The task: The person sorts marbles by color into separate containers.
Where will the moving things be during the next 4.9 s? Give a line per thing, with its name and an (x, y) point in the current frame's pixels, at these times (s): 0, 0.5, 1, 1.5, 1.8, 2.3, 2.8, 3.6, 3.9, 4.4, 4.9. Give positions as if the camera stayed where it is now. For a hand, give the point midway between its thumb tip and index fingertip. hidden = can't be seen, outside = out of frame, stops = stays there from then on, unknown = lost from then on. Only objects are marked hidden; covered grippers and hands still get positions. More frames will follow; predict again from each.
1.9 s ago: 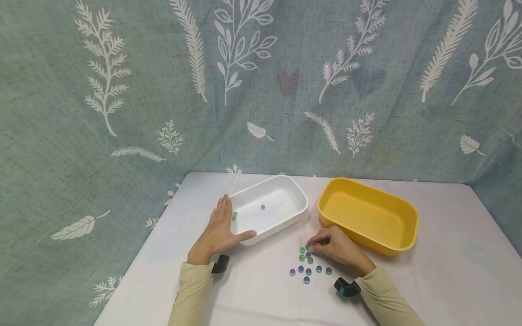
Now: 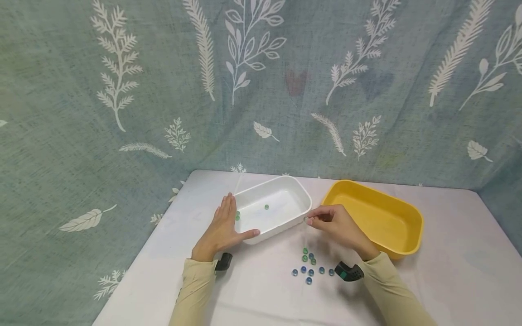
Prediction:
green glass marble: (308, 218) (294, 203) (279, 193) (267, 191) (260, 192) (255, 198) (254, 203) (254, 222) (254, 222) (254, 222) hidden
right hand: (296, 221) (285, 204) (274, 192) (262, 189) (256, 189) (252, 195) (251, 200) (251, 203) (252, 199) (255, 194) (270, 204)

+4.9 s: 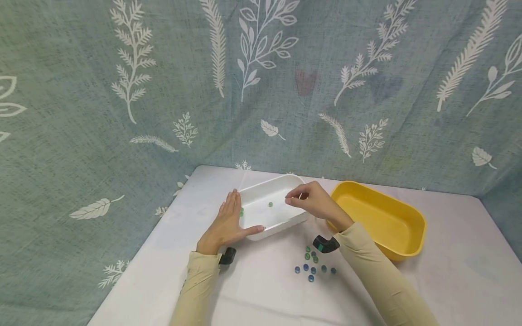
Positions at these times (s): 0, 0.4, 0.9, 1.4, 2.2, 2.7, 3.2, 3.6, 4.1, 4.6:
green glass marble: (308, 249) (308, 249) (308, 249) (308, 249) (308, 249) (308, 249) (309, 248) (309, 246) (309, 235) (308, 224)
right hand: (276, 201) (290, 215) (297, 225) (299, 228) (298, 241) (297, 246) (297, 246) (298, 242) (298, 235) (298, 224)

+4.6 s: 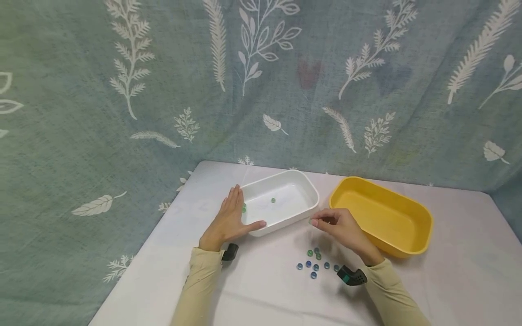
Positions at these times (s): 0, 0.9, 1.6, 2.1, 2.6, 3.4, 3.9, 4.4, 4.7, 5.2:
green glass marble: (311, 221) (291, 190) (281, 183) (276, 184) (278, 186) (277, 191) (270, 201) stops
right hand: (300, 221) (282, 190) (272, 183) (268, 183) (269, 185) (270, 191) (269, 190) (267, 186) (269, 185) (280, 193)

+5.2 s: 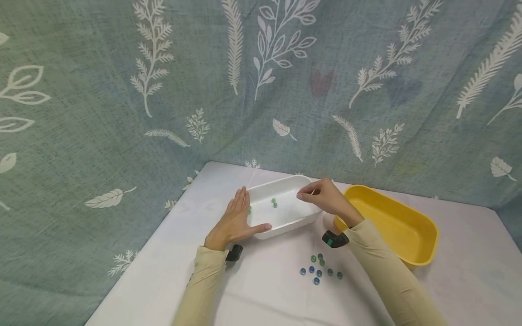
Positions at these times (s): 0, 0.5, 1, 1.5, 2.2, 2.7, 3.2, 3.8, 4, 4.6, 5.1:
green glass marble: (313, 258) (313, 258) (313, 258) (313, 258) (313, 258) (314, 257) (314, 257) (314, 256) (314, 253) (317, 244) (317, 230)
right hand: (288, 196) (302, 217) (308, 234) (309, 244) (305, 254) (304, 256) (303, 256) (304, 254) (305, 252) (307, 245) (307, 232)

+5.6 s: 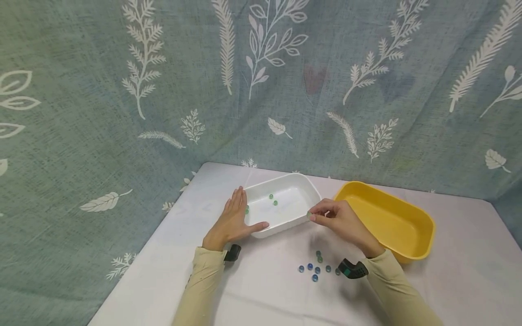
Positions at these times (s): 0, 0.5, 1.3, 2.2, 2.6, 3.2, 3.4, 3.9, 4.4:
green glass marble: (309, 215) (304, 201) (293, 192) (287, 189) (289, 190) (287, 194) (288, 195) (281, 203) (281, 203)
right hand: (299, 216) (293, 203) (283, 193) (277, 188) (278, 188) (276, 192) (276, 193) (277, 194) (277, 188)

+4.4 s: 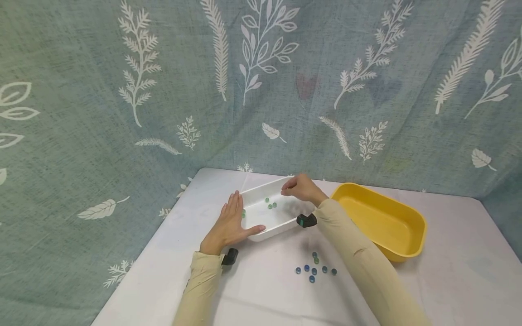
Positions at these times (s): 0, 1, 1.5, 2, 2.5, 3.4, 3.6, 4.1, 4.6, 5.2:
right hand: (272, 191) (293, 206) (306, 226) (313, 241) (312, 247) (306, 256) (305, 257) (305, 258) (307, 258) (308, 250)

